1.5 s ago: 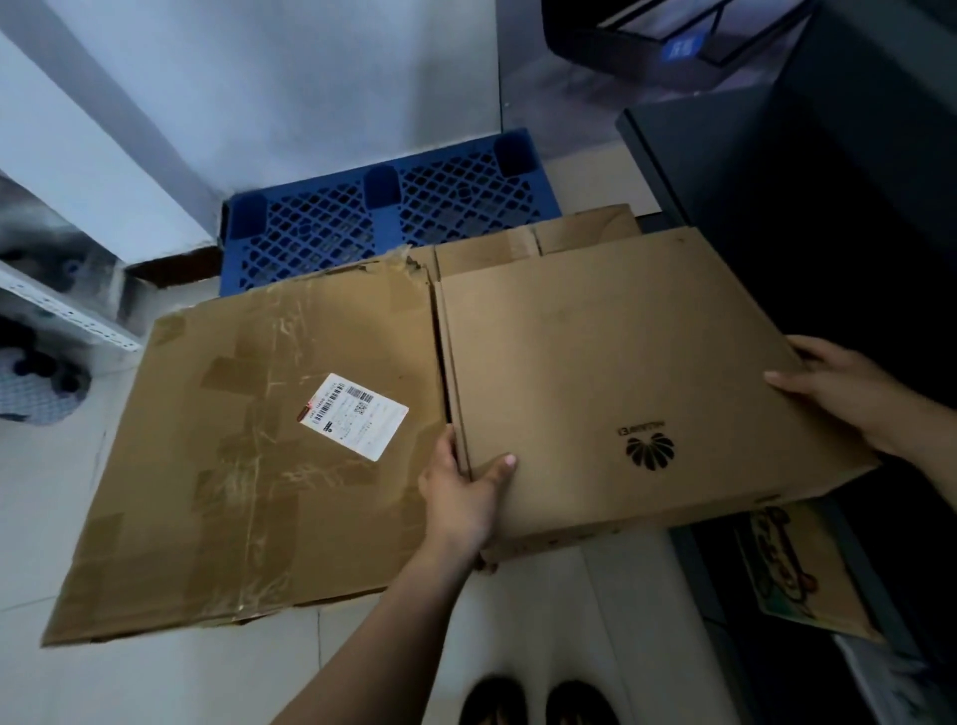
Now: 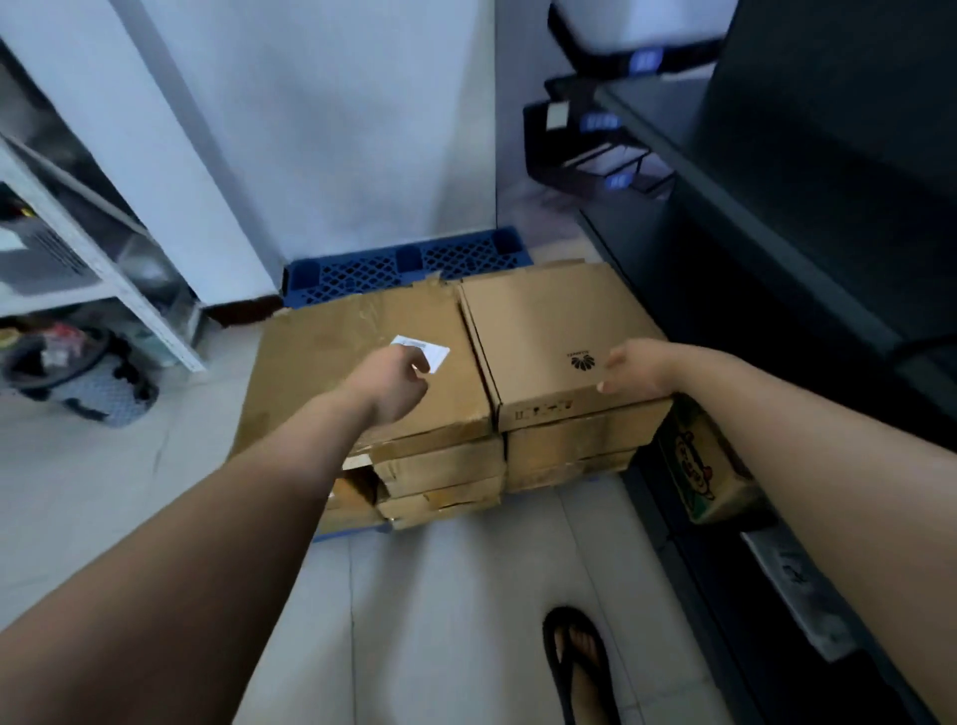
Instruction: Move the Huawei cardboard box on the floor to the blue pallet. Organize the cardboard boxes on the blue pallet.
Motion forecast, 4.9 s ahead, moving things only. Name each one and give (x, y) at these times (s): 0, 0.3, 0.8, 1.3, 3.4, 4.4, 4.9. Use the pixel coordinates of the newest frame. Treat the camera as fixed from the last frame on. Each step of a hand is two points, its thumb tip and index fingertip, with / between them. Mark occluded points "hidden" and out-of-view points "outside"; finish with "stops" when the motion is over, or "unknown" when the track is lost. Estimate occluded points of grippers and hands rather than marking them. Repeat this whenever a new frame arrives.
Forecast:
left hand: (419, 377)/(425, 367) (115, 384)/(137, 354) (74, 585)/(105, 546) (145, 566)/(156, 560) (420, 492)/(400, 485) (424, 506)/(426, 494) (367, 553)/(376, 558)
right hand: (596, 389)/(605, 373) (554, 484)/(562, 420) (659, 669)/(664, 595) (462, 545)/(480, 532) (537, 449)/(533, 434) (482, 504)/(474, 490) (526, 482)/(523, 481)

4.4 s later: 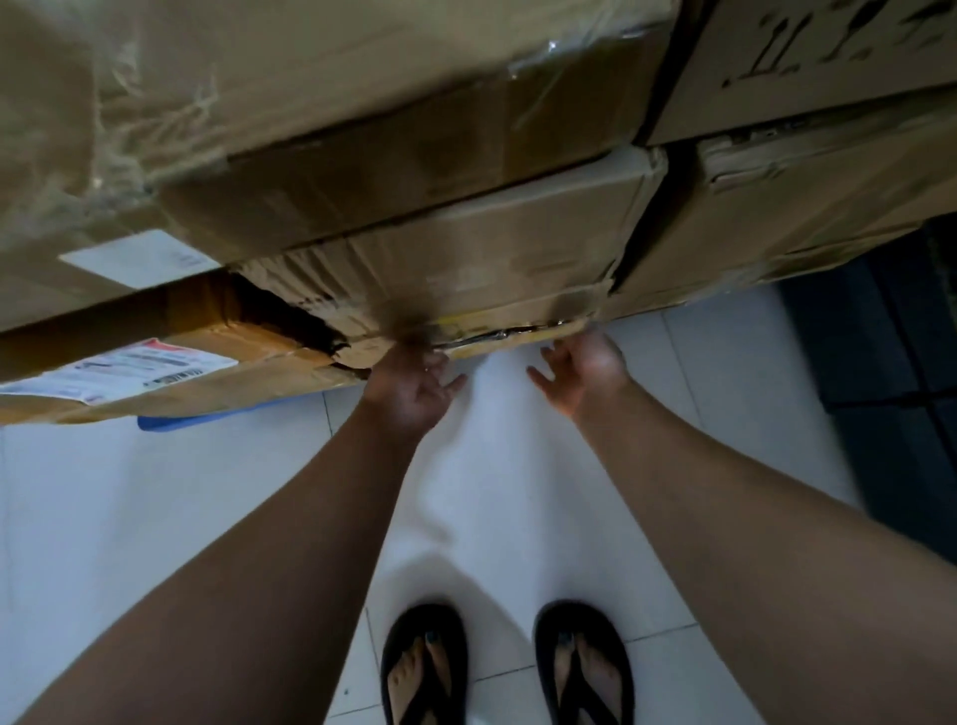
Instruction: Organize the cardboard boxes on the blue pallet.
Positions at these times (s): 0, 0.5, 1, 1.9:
left hand: (436, 368)/(436, 345) (333, 453)/(356, 450) (249, 356)/(303, 341) (489, 353)/(493, 309)
right hand: (559, 360)/(541, 331) (662, 312)/(643, 305) (745, 254)/(695, 285) (746, 254)/(699, 265)

